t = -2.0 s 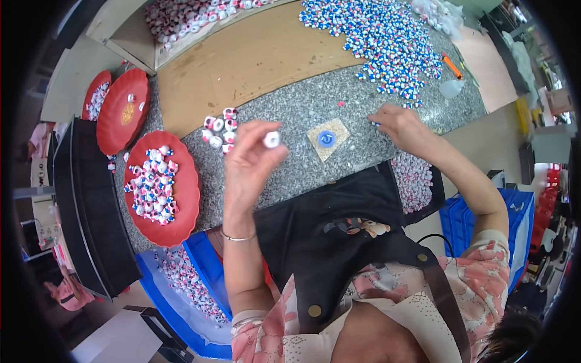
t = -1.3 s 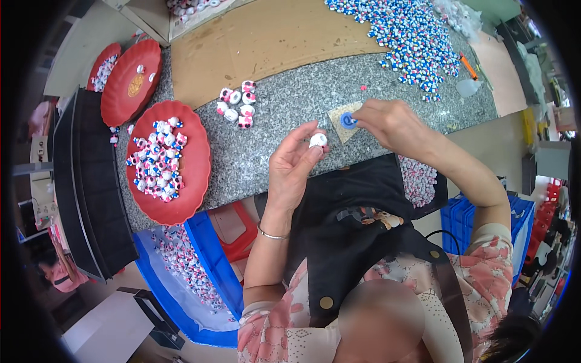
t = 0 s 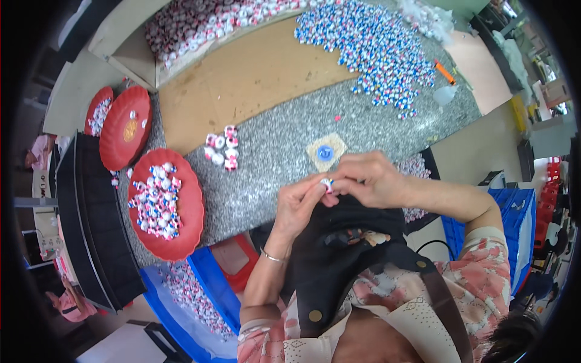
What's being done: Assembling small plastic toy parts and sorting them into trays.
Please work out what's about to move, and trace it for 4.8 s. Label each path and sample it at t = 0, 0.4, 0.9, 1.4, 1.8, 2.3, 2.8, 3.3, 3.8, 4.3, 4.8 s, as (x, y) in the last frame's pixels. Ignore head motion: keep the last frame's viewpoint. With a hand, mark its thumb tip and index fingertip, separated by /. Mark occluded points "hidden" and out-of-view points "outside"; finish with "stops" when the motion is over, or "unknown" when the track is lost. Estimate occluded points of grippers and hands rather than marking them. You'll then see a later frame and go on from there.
white and pink toy head: (325, 186) (173, 197) hidden hidden hidden hidden hidden hidden hidden hidden hidden
small blue and white toy body: (330, 184) (178, 191) hidden hidden hidden hidden hidden hidden hidden hidden hidden
white and pink toy head: hidden hidden hidden (281, 176) (292, 185) (318, 170) (321, 186) (324, 177) (162, 223) hidden hidden
small blue and white toy body: hidden hidden (371, 127) (339, 152) (323, 154) (327, 163) (329, 185) (240, 210) (166, 229) hidden hidden
left hand: (323, 186)/(332, 174) (186, 203)/(169, 186) (233, 131)/(226, 122) (285, 187)/(281, 162) (298, 194)/(291, 171) (320, 177)/(314, 163) (326, 193)/(332, 176) (329, 183)/(312, 154) (166, 205)/(144, 193) (238, 142)/(233, 134) (282, 174)/(279, 157)
right hand: (336, 186)/(335, 182) (356, 91)/(353, 83) (374, 128)/(368, 119) (347, 152)/(344, 146) (340, 154)/(335, 151) (333, 162)/(328, 160) (336, 187)/(328, 180) (324, 165)/(317, 156) (402, 118)/(398, 111) (399, 121)/(399, 116) (379, 144)/(377, 134)

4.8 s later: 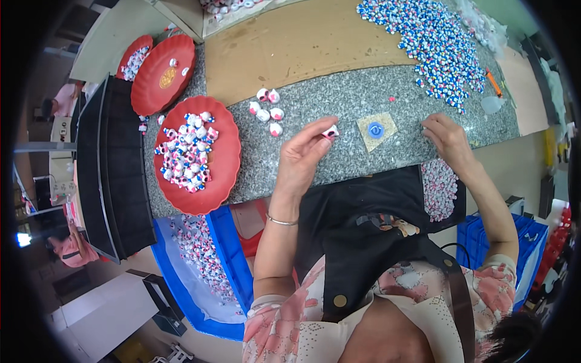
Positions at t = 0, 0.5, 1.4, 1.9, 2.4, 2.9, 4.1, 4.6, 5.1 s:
white and pink toy head: (330, 132) (336, 145) (356, 145) (373, 160) (220, 152) hidden hidden hidden hidden
small blue and white toy body: (424, 128) (417, 128) (377, 129) (382, 158) (223, 142) hidden hidden hidden hidden
white and pink toy head: (273, 96) (273, 96) (273, 96) (273, 96) (273, 96) hidden (346, 148) (373, 155) (355, 163)
small blue and white toy body: hidden hidden hidden hidden hidden (421, 112) (372, 130) (382, 150) (363, 163)
left hand: (330, 143)/(331, 125) (336, 155)/(335, 133) (359, 155)/(354, 136) (372, 164)/(381, 151) (232, 156)/(218, 137) (280, 106)/(270, 98) (349, 160)/(347, 137) (368, 162)/(370, 142) (350, 165)/(357, 153)
right hand: (425, 136)/(425, 125) (420, 130)/(420, 124) (384, 133)/(381, 127) (386, 160)/(382, 153) (413, 87)/(407, 80) (425, 114)/(423, 107) (386, 133)/(384, 131) (384, 154)/(379, 148) (370, 162)/(366, 156)

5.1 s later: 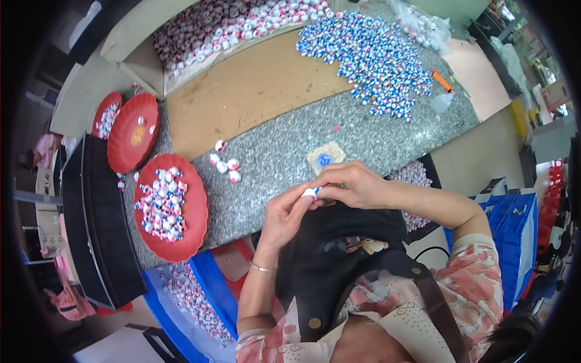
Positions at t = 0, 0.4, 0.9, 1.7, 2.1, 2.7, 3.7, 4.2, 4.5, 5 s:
white and pink toy head: (309, 193) (162, 221) hidden hidden hidden hidden hidden hidden hidden hidden
small blue and white toy body: (317, 191) (168, 228) hidden hidden hidden hidden hidden hidden hidden hidden
white and pink toy head: (221, 146) (221, 146) (245, 161) (289, 188) (298, 181) (322, 186) (299, 178) (262, 217) (273, 234) (291, 180)
small blue and white toy body: hidden hidden (365, 119) (325, 158) (323, 158) (330, 188) (320, 187) (341, 169) (339, 170) (327, 173)
left hand: (306, 196)/(311, 183) (167, 203)/(154, 190) (224, 143)/(222, 132) (293, 198)/(288, 176) (306, 190)/(297, 172) (320, 190)/(322, 173) (286, 175)/(301, 169) (269, 219)/(256, 210) (279, 235)/(277, 232) (278, 181)/(289, 172)
right hand: (323, 190)/(318, 185) (369, 101)/(364, 97) (372, 120)/(365, 113) (337, 158)/(334, 155) (333, 158)/(332, 156) (337, 186)/(332, 181) (325, 190)/(319, 180) (342, 177)/(340, 168) (341, 177)/(338, 169) (332, 178)/(327, 170)

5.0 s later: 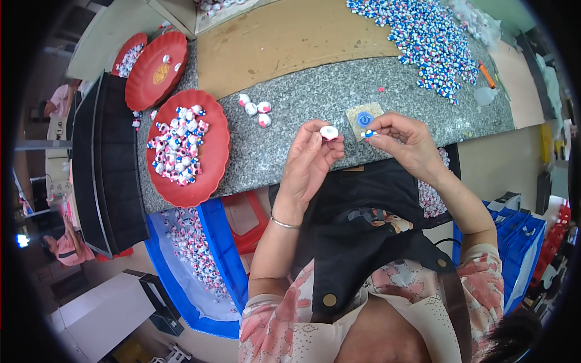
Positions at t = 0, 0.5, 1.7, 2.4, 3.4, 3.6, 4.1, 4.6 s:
white and pink toy head: (329, 133) (343, 144) (339, 133) (350, 141) (307, 128) (301, 124) (266, 111) (324, 87)
small blue and white toy body: (369, 134) (352, 142) (339, 129) (343, 139) (300, 121) (294, 116) (258, 99) (313, 84)
left hand: (315, 133)/(328, 125) (340, 145)/(348, 134) (326, 129)/(338, 119) (334, 141)/(341, 131) (301, 133)/(299, 112) (297, 127)/(293, 108) (261, 111)/(256, 100) (323, 95)/(311, 77)
right hand: (372, 141)/(368, 131) (357, 145)/(353, 137) (352, 135)/(342, 128) (358, 98)/(355, 93) (518, 88)/(518, 83) (509, 88)/(510, 85) (486, 29)/(485, 20) (496, 18)/(495, 8)

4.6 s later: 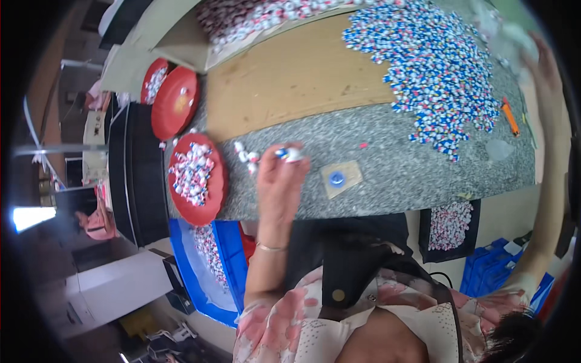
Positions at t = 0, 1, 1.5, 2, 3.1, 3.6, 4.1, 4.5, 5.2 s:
white and pink toy head: (292, 155) (300, 205) (302, 197) (305, 194) hidden hidden (247, 254) hidden hidden
small blue and white toy body: (281, 153) (290, 182) (294, 196) (300, 195) hidden hidden (254, 257) hidden hidden
crumpled white tissue: (521, 42) (305, 203) (332, 188) (313, 207) (397, 174) hidden hidden hidden hidden
left hand: (290, 164)/(280, 146) (305, 211)/(297, 201) (300, 207)/(293, 189) (304, 204)/(298, 187) (337, 241)/(345, 241) (341, 235)/(342, 232) (254, 261)/(249, 250) (200, 226)/(197, 222) (204, 205)/(202, 204)
right hand: (524, 49)/(524, 32) (305, 195)/(298, 189) (331, 177)/(320, 164) (314, 207)/(311, 199) (417, 168)/(414, 144) unknown

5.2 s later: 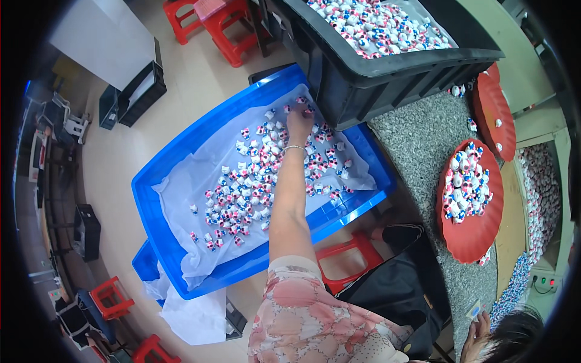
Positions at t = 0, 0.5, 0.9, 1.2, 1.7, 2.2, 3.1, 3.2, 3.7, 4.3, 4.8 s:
white and pink toy head: (482, 260) (482, 260) (482, 260) (482, 260) (482, 260) (481, 259) (482, 303) (482, 300) (476, 284) stops
small blue and white toy body: hidden hidden hidden hidden hidden hidden (484, 317) (480, 320) (490, 306) stops
translucent glue squeeze bottle: (478, 350) (478, 350) (478, 350) (478, 350) (478, 350) (478, 350) (478, 350) (478, 350) (478, 350) (471, 342) (473, 326)
left hand: (309, 114)/(307, 111) (309, 110)/(307, 103) (305, 116)/(304, 110) (299, 118)/(295, 109) (398, 246)/(397, 246) (471, 257)/(481, 252) (474, 302)/(479, 294) (473, 299)/(480, 291) (468, 282)/(475, 272) (459, 275)/(468, 271) (461, 280)/(471, 275)
right hand: (473, 326)/(479, 316) (477, 323)/(483, 314) (471, 326)/(477, 316) (469, 333)/(475, 325) (475, 335)/(478, 333) (484, 301)/(487, 299) (478, 318)/(482, 314) (476, 321)/(479, 317) (468, 346)/(472, 354) (465, 342)/(475, 332) (461, 328)/(472, 319)

